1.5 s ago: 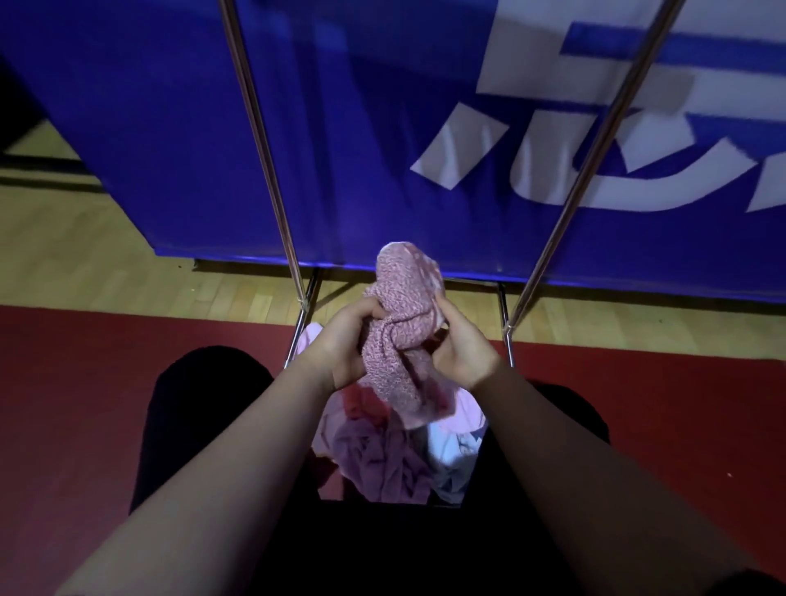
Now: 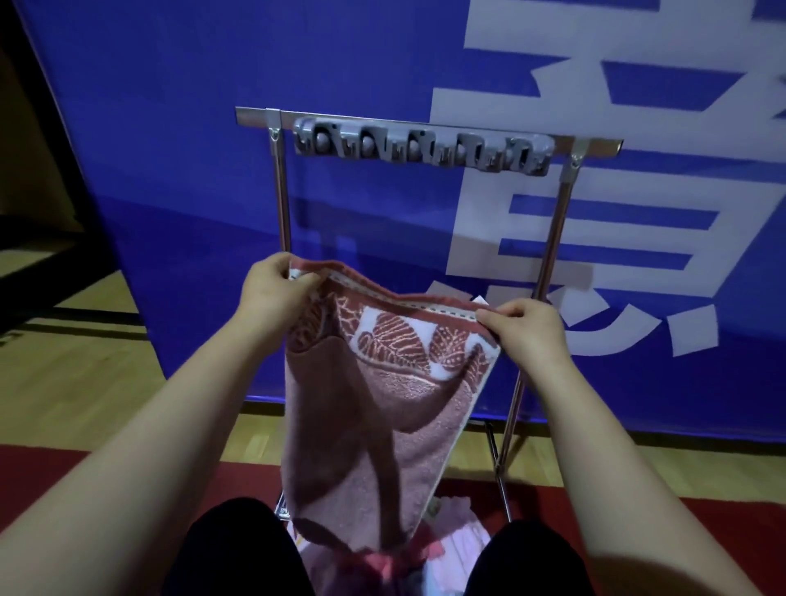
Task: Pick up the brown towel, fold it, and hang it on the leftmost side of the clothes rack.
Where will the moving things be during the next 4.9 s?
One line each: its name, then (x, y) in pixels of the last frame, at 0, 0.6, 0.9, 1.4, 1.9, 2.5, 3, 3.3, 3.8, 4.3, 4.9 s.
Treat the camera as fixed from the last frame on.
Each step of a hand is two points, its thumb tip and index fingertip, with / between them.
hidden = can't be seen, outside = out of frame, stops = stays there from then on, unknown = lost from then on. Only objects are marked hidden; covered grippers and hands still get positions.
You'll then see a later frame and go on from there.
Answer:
brown towel with leaf-patterned border: (371, 412) (410, 440) (411, 415) (406, 423) (397, 437) (428, 423) (441, 417) (416, 428) (390, 413) (415, 422) (408, 434)
left hand: (321, 276)/(315, 279) (374, 290)/(376, 315) (298, 286)/(312, 287) (336, 253)/(335, 256) (426, 278)/(419, 287) (421, 283)/(398, 306) (391, 332)/(383, 321) (374, 285)/(371, 278) (354, 253)/(358, 252) (391, 272)/(380, 289) (417, 268)/(429, 289)
right hand: (477, 311)/(484, 320) (441, 295)/(442, 299) (515, 276)/(512, 277) (530, 259)/(511, 254) (439, 276)/(422, 264) (455, 273)/(443, 266) (474, 278)/(466, 271) (486, 285)/(488, 269) (491, 274)/(478, 276) (453, 276)/(455, 299) (431, 265)/(407, 277)

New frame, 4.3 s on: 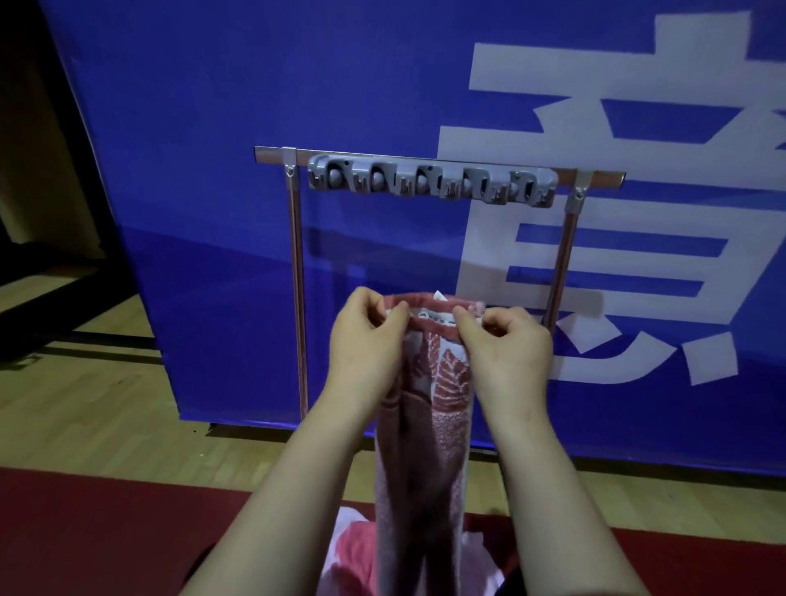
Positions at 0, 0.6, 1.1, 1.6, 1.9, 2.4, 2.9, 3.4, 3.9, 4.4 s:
brown towel with leaf-patterned border: (424, 455) (417, 467) (428, 460) (414, 461) (405, 461) (414, 456) (415, 465) (389, 448) (381, 418) (428, 456)
left hand: (400, 304)/(389, 321) (425, 302)/(437, 322) (435, 315)/(423, 270) (444, 317)/(426, 288) (438, 313)/(435, 290) (438, 304)/(430, 285) (453, 300)/(437, 290) (423, 267)/(403, 260) (332, 220)/(311, 222) (419, 328)/(416, 324)
right hand: (460, 308)/(463, 331) (439, 298)/(416, 309) (443, 295)/(430, 297) (440, 296)/(418, 306) (442, 296)/(425, 302) (447, 288)/(428, 291) (454, 285)/(423, 291) (396, 437)/(388, 408) (414, 430)/(411, 432) (406, 362)/(393, 374)

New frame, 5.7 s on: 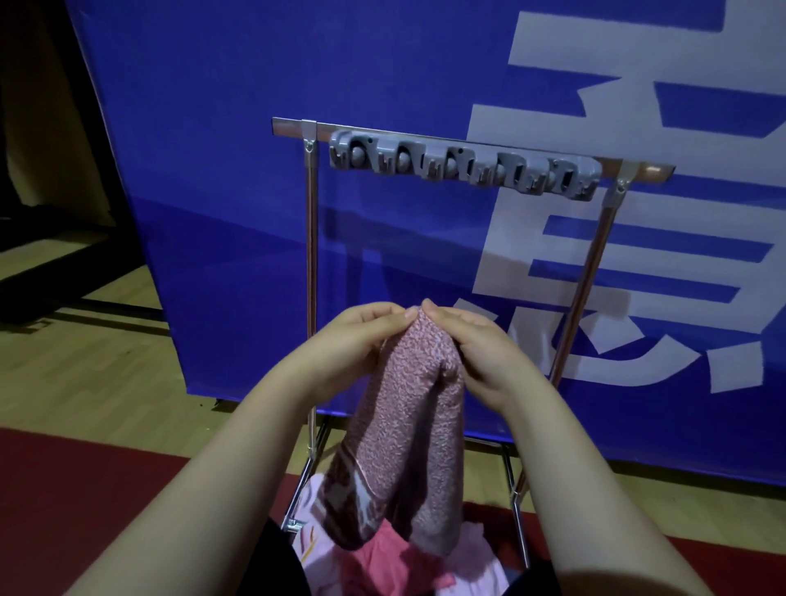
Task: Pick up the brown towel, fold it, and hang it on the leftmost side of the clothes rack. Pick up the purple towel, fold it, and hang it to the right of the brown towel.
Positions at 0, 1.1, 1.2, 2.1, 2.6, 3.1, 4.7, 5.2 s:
brown towel with leaf-patterned border: (408, 430) (331, 291) (326, 276) (337, 252) (338, 257) (338, 252) hidden hidden
left hand: (418, 313)/(422, 330) (326, 176)/(334, 183) (322, 161)/(330, 171) (335, 164)/(338, 176) (329, 261)/(339, 274) (336, 299)/(344, 298) unknown
right hand: (422, 308)/(403, 320) (351, 193)/(334, 200) (345, 175)/(331, 185) (348, 162)/(332, 180) (351, 280)/(345, 282) (341, 318)/(331, 318) unknown

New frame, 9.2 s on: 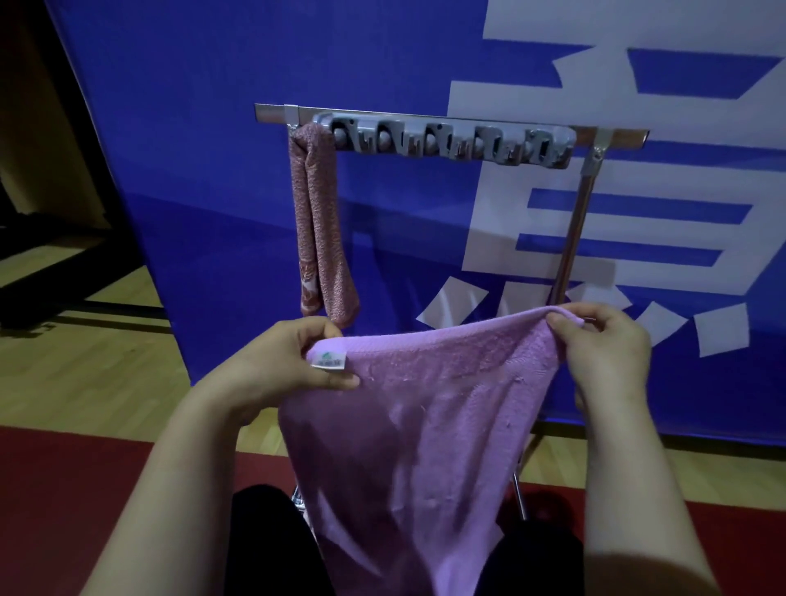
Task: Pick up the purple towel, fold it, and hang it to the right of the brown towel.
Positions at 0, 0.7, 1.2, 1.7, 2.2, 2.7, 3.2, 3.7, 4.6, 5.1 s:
purple towel: (411, 461) (417, 469) (401, 459) (391, 460) (427, 435) (407, 434) (389, 433) (416, 459) (389, 432) (408, 436)
left hand: (358, 385)/(340, 365) (427, 340)/(440, 335) (408, 328)/(395, 317) (388, 321)/(387, 311) (391, 374)/(371, 360) (365, 307)/(356, 294) (355, 295)/(354, 308) (419, 304)/(412, 321) (412, 302)/(415, 292) (403, 315)/(391, 300)
right hand: (557, 311)/(557, 304) (433, 326)/(434, 330) (412, 320)/(404, 314) (402, 333)/(397, 318) (464, 307)/(464, 297) (481, 291)/(486, 286) (464, 308)/(473, 309) (424, 301)/(430, 308) (414, 306)/(422, 286) (427, 302)/(417, 285)

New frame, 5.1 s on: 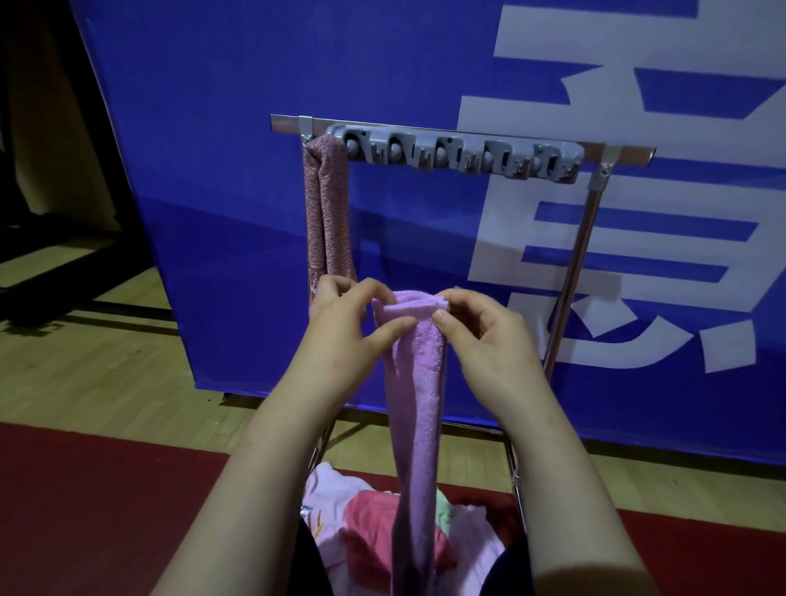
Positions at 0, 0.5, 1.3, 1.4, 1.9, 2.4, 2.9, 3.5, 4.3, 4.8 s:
purple towel: (415, 442) (410, 440) (390, 418) (394, 418) (423, 433) (414, 419) (425, 441) (407, 424) (399, 435) (443, 454)
left hand: (412, 324)/(401, 308) (402, 307)/(382, 286) (400, 306)/(395, 294) (396, 292)/(390, 281) (424, 339)/(440, 371) (405, 340)/(412, 339) (420, 349)/(432, 360) (408, 342)/(410, 332) (393, 340)/(368, 352) (429, 318)/(437, 351)
right hand: (436, 312)/(427, 294) (455, 300)/(445, 289) (397, 372)/(391, 362) (398, 381)/(395, 370) (432, 318)/(431, 331) (433, 342)/(417, 354) (434, 347)/(429, 344) (424, 370)/(412, 358) (425, 343)/(411, 349) (428, 341)/(410, 359)

